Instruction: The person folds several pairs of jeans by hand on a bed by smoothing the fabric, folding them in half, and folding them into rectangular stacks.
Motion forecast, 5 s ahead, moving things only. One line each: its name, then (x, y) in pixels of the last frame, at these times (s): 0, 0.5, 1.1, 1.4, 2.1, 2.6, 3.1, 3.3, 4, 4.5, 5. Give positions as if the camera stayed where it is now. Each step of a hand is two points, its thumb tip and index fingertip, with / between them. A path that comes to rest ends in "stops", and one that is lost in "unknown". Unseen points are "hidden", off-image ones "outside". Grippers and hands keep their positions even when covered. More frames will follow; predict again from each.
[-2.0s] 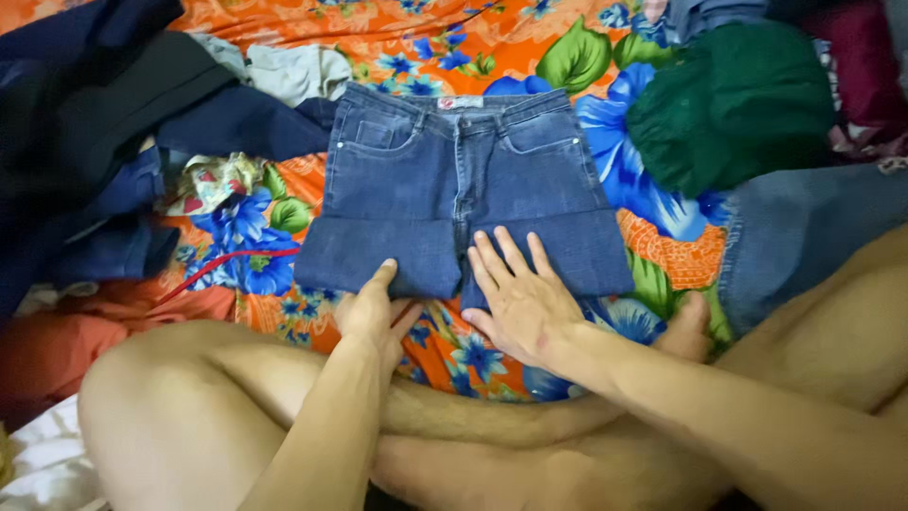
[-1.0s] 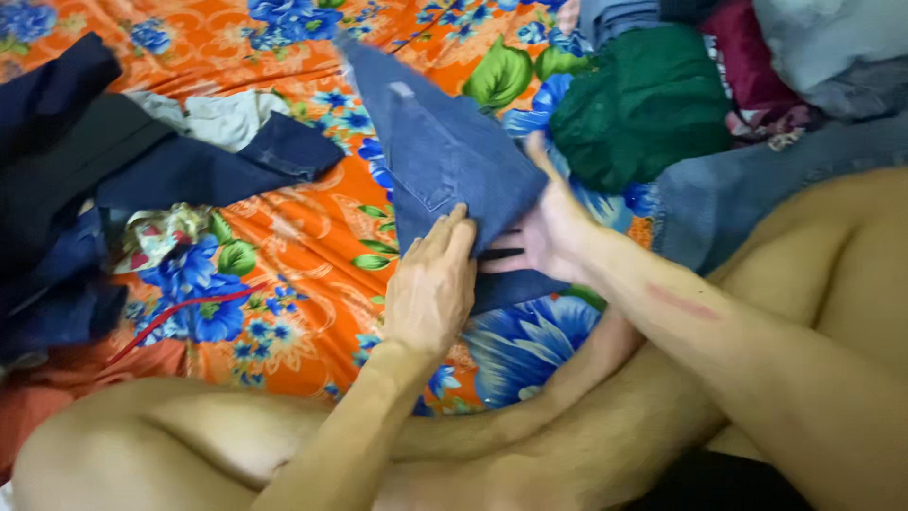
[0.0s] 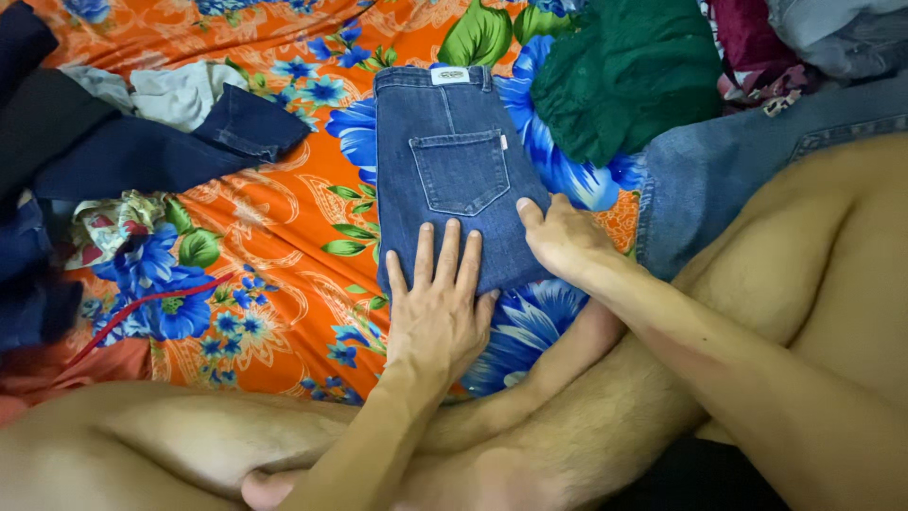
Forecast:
medium-blue jeans with white label: (454, 182) (452, 177) (454, 197) (444, 238) (434, 264) (439, 260) (440, 266) (439, 267) (437, 249) (440, 261) (444, 265)
left hand: (495, 302)/(478, 239) (498, 307)/(471, 236) (414, 323)/(404, 264) (386, 356)/(388, 310) (377, 224)/(373, 249) (413, 244)/(376, 230) (330, 234)/(349, 265) (341, 218)/(357, 255) (357, 207)/(355, 236) (370, 220)/(358, 243) (370, 219)/(354, 245)
right hand: (525, 204)/(553, 213) (488, 232)/(524, 209) (502, 243)/(512, 251) (570, 236)/(535, 205) (476, 265)/(492, 240) (484, 212)/(504, 218) (465, 218)/(482, 208) (488, 197)/(502, 204) (473, 193)/(492, 177) (473, 195)/(486, 182) (473, 192)/(486, 185)

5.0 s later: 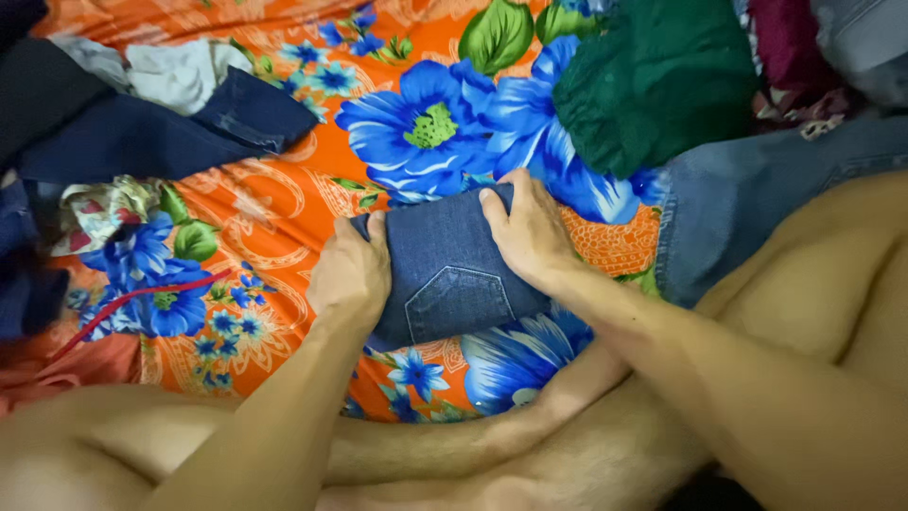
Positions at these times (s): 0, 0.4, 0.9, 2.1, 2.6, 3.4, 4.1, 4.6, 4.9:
medium-blue jeans with white label: (447, 267) (447, 278) (460, 289) outside outside stops
dark navy jeans: (163, 138) (163, 138) (163, 138) (163, 138) (163, 138) (163, 138) (177, 140) (267, 212) (326, 317)
left hand: (378, 220)/(359, 245) (375, 255)/(348, 272) (452, 327)/(429, 320) outside (436, 131)/(415, 154) (209, 257)/(240, 258) (208, 260)/(239, 267) (115, 267)/(204, 263) (188, 246)/(208, 252)
right hand: (488, 198)/(501, 190) (446, 243)/(467, 223) (482, 254)/(517, 235) outside (478, 136)/(494, 145) (215, 195)/(233, 157) (254, 170)/(244, 152) (274, 169)/(302, 192) (447, 359)/(455, 376)

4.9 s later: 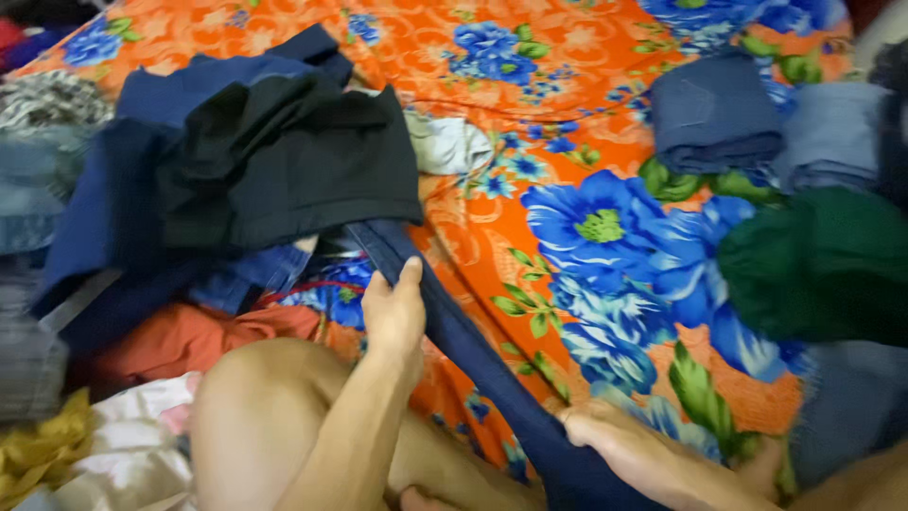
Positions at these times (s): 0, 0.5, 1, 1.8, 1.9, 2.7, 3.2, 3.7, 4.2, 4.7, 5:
dark navy jeans: (482, 362) (573, 427) (574, 478) (544, 321) (538, 304) (602, 320) (604, 316) (650, 370) (635, 368) (644, 340) (628, 358)
black garment: (291, 159) (291, 159) (386, 282) (259, 253) stops
blue jeans with tan waist patch: (191, 85) (191, 85) (191, 85) (358, 178) (343, 178) (363, 210) (340, 171) (386, 198) stops
left hand: (412, 269)/(417, 277) (615, 463)/(572, 478) (434, 294)/(420, 291) (428, 309)/(392, 293) (358, 293)/(347, 306) (529, 355)/(516, 358) (382, 282)/(347, 250) (489, 290)/(476, 259) (471, 300)/(477, 308) (500, 284)/(481, 288) (495, 251)/(507, 268)
right hand: (572, 440)/(574, 458) (457, 309)/(451, 319) (487, 301)/(481, 323) (540, 288)/(538, 269) (588, 299)/(596, 277) (563, 416)/(568, 337) (628, 338)/(611, 321) (708, 356)/(693, 353) (734, 361)/(692, 335) (767, 312)/(751, 283) (753, 317)/(721, 335)

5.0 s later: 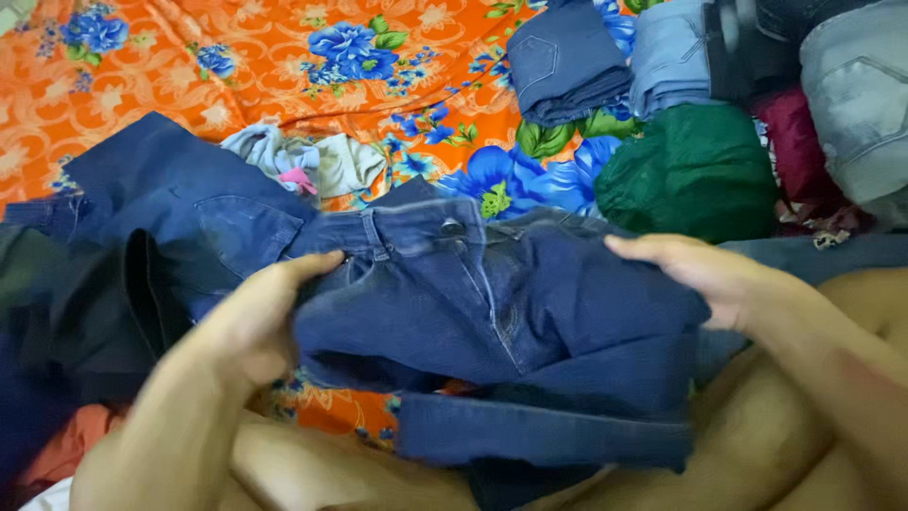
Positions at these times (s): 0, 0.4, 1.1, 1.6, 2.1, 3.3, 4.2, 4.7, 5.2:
dark navy jeans: (504, 319) (513, 342) (444, 182) (442, 185) (428, 219) (456, 250) (514, 285) (530, 371) (543, 394)
left hand: (343, 255)/(363, 267) (395, 356)/(408, 338) (406, 269)/(380, 266) (378, 244)/(370, 268) (408, 304)/(400, 306) (505, 359)/(516, 358) (542, 311)/(525, 324) outside/(554, 429) (436, 416)/(431, 379)
right hand: (612, 248)/(594, 271) (608, 315)/(577, 291) (510, 245)/(535, 250) (467, 294)/(507, 265) (460, 326)/(507, 287) (609, 329)/(569, 351) (606, 360)/(583, 380) (636, 437)/(606, 412) (663, 464)/(672, 434)

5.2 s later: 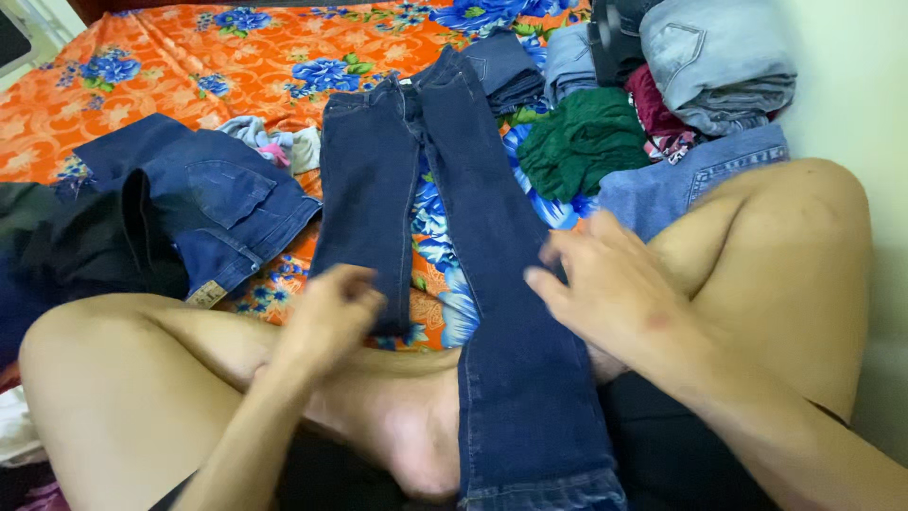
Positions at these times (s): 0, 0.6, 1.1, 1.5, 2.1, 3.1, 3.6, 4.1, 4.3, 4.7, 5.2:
dark navy jeans: (447, 241) (426, 229) (413, 235) (401, 267) (367, 337) (409, 294) stops
left hand: (375, 303)/(373, 282) (345, 244)/(328, 250) (335, 209)/(343, 210) (257, 234)/(342, 277) (189, 323)/(361, 356) (340, 400)/(370, 367) (345, 413)/(363, 410) (337, 424)/(308, 431) (339, 430)/(327, 425) (338, 436)/(343, 420) (338, 442)/(350, 431)
right hand: (536, 281)/(547, 270) (394, 280)/(420, 274) (417, 194)/(415, 226) (395, 240)/(386, 302) (413, 277)/(387, 442) (467, 421)/(434, 346) (429, 385)/(466, 436) (430, 402)/(471, 446) (428, 409)/(473, 445) (429, 418)/(468, 446) (430, 419)/(436, 393)

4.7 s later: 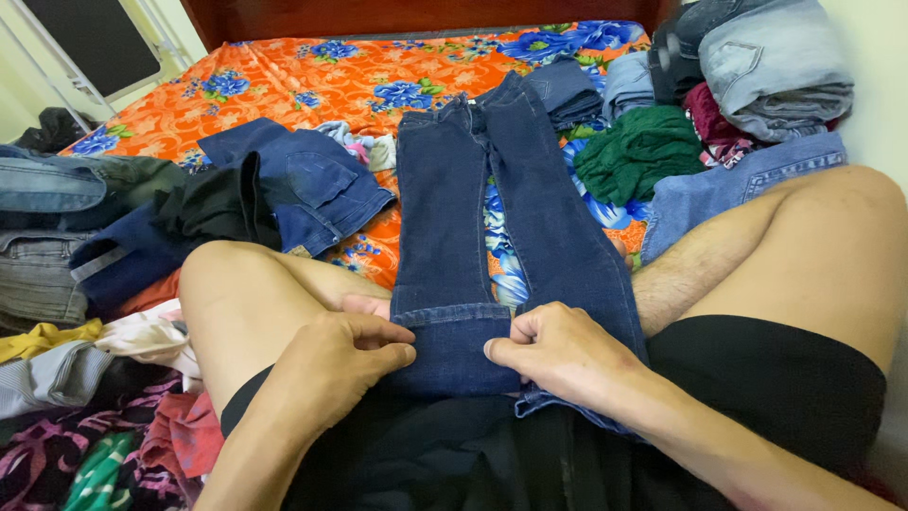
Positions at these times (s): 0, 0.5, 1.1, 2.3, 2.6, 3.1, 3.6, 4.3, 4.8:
dark navy jeans: (490, 231) (491, 231) (490, 231) (503, 225) stops
left hand: (412, 357)/(415, 350) (412, 362)/(419, 360) (411, 375)/(410, 360) (519, 371)/(512, 390) (530, 336)/(541, 358) (541, 342)/(532, 361) (540, 340)/(518, 340) (469, 365)/(484, 305) (463, 388)/(482, 325)
right hand: (491, 354)/(526, 379) (490, 358)/(496, 340) (499, 354)/(493, 351) (646, 419)/(608, 401) (635, 322)/(588, 323) (640, 289)/(600, 318) (624, 311)/(638, 288) (579, 379)/(539, 319) (577, 369)/(539, 326)

